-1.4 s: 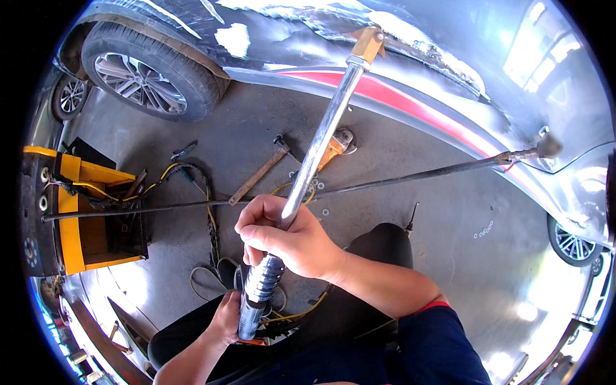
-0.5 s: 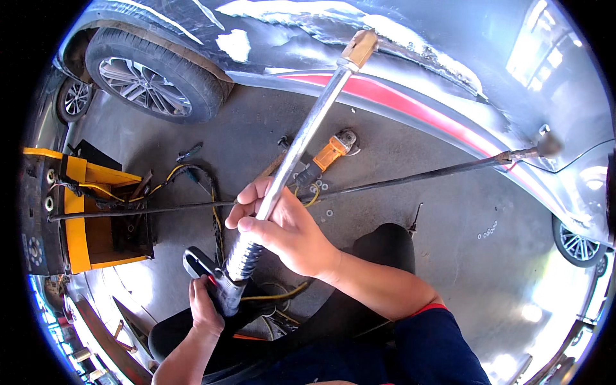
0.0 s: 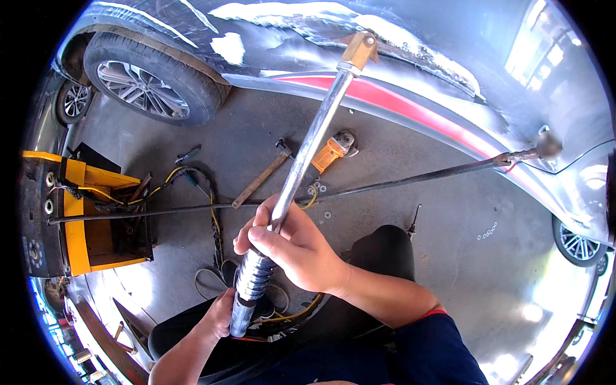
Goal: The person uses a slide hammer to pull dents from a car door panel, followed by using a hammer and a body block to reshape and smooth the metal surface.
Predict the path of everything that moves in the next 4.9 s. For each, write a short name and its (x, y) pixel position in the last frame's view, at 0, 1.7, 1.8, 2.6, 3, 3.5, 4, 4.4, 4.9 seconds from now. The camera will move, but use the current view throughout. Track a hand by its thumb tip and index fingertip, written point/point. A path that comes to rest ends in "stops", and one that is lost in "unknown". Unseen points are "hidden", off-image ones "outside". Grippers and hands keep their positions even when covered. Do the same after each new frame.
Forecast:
chrome slide hammer dent puller: (294, 180) (301, 179) (300, 177) (302, 181) (306, 177) (302, 176) (295, 172) (308, 183) (308, 178)
left hand: (242, 288)/(257, 294) (247, 290)/(265, 295) (245, 290)/(264, 294) (248, 290)/(257, 289) (256, 290)/(269, 291) (246, 286)/(264, 293) (230, 279)/(236, 274) (257, 295)/(266, 294) (252, 286)/(268, 292)
right hand: (255, 237)/(259, 227) (252, 220)/(253, 211) (251, 210)/(252, 202) (252, 243)/(256, 228) (261, 242)/(265, 232) (260, 199)/(259, 195) (249, 224)/(249, 207) (261, 247)/(266, 232) (258, 220)/(262, 212)

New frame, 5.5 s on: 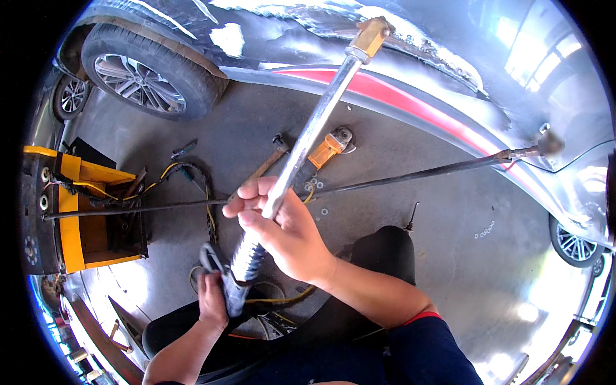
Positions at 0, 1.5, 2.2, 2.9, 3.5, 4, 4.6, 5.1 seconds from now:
chrome slide hammer dent puller: (294, 166) (293, 170) (303, 178) (303, 178) (307, 177) (302, 178) (306, 178) (302, 181)
left hand: (214, 271)/(223, 268) (223, 275)/(233, 274) (252, 289)/(263, 289) (238, 282)/(254, 288) (253, 284)/(267, 286) (254, 288)/(266, 290) (243, 281)/(260, 289) (249, 287)/(261, 292)
right hand: (245, 220)/(247, 197) (248, 226)/(254, 206) (258, 244)/(264, 230) (259, 230)/(256, 217) (266, 239)/(268, 228) (263, 239)/(268, 229) (261, 233)/(259, 217) (257, 252)/(264, 234)

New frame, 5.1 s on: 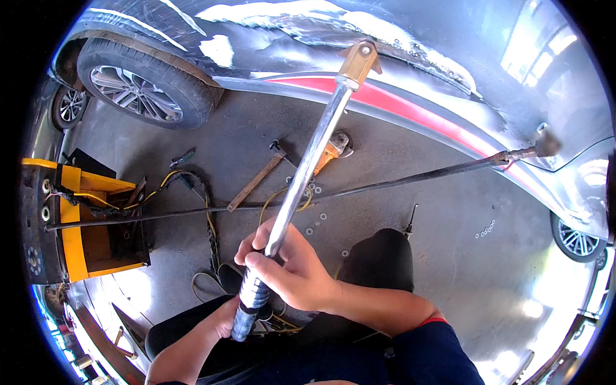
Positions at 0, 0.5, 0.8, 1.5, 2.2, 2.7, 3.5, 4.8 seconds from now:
left hand: (250, 293)/(261, 297) (255, 294)/(267, 297) (243, 290)/(262, 298) (255, 297)/(263, 295) (248, 289)/(267, 295) (222, 279)/(236, 283) (254, 298)/(264, 296) (254, 292)/(262, 288)
right hand: (252, 261)/(259, 244) (255, 249)/(262, 239) (273, 187)/(267, 177) (253, 263)/(260, 246) (257, 219)/(260, 214) (248, 241)/(249, 219) (253, 244)/(259, 233) (252, 240)/(260, 232)

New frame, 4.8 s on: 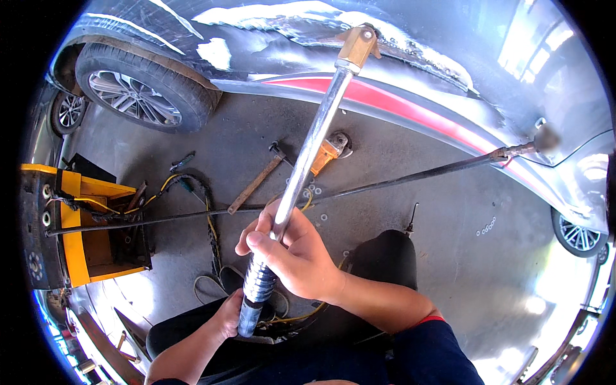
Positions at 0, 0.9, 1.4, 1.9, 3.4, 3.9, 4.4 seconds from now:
chrome slide hammer dent puller: (298, 180) (289, 169) (301, 183) (304, 185) (306, 185) (305, 183) (297, 182)
left hand: (256, 294)/(264, 289) (208, 275)/(217, 271) (257, 297)/(266, 294) (258, 295)/(270, 296) (262, 298)/(272, 297) (247, 289)/(264, 297) (249, 298)/(255, 293)
right hand: (254, 242)/(261, 233) (241, 222)/(252, 192) (264, 243)/(272, 221) (265, 238)/(273, 220) (263, 249)/(270, 231) (264, 229)/(263, 208) (255, 253)/(264, 225)

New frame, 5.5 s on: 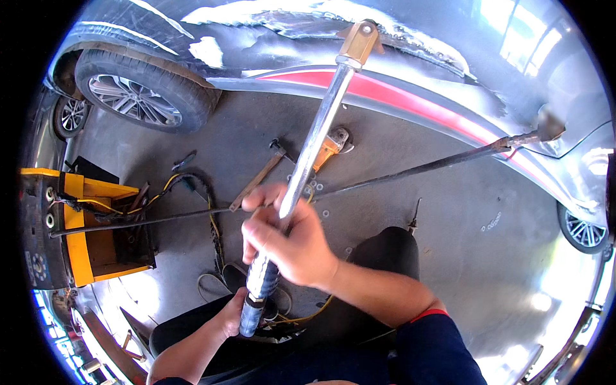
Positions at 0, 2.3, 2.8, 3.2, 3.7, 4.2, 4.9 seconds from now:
chrome slide hammer dent puller: (300, 177) (333, 241) (335, 244) (334, 242) (332, 243) (322, 237) (322, 237)
left hand: (256, 292)/(265, 294) (332, 59)/(403, 36) (450, 76)/(519, 66) (308, 87)/(364, 86) (364, 64)/(438, 28) (426, 71)/(507, 94) (343, 47)/(424, 39)
right hand: (251, 227)/(253, 197) (345, 231)/(341, 236) (343, 233)/(336, 236) (340, 231)/(337, 234) (339, 232)/(340, 236) (325, 232)/(336, 234) (328, 229)/(331, 232)

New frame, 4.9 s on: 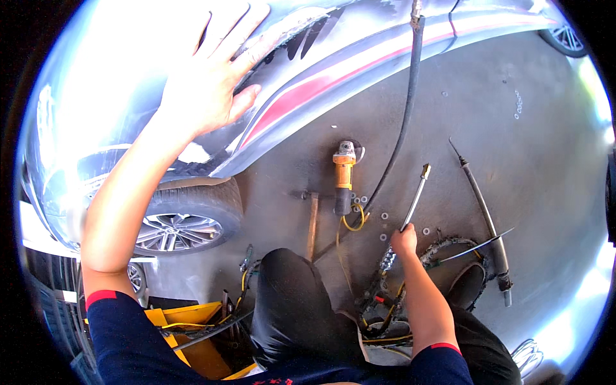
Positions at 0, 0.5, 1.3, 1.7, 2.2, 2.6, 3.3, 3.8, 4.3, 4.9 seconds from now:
chrome slide hammer dent puller: (398, 240) (408, 239) (367, 184) (363, 190) (364, 180) (363, 185) (362, 185) (364, 179) (359, 184) (366, 186)
left hand: (254, 78)/(280, 27) (309, 187)/(306, 171) (368, 298)/(389, 301) (391, 327)/(393, 316) (392, 325)/(385, 311) (386, 324)/(386, 310) (405, 327)/(404, 314) (396, 319)/(395, 305) (377, 312)/(388, 301) (400, 319)/(404, 308)
right hand: (398, 230)/(403, 230) (407, 221)/(404, 235) (327, 189)/(359, 223) (333, 194)/(379, 228) (339, 183)/(378, 214) (345, 222)/(340, 212) (354, 192)/(359, 218) (356, 192)/(359, 209) (349, 235)/(340, 223) (358, 219)/(359, 210)

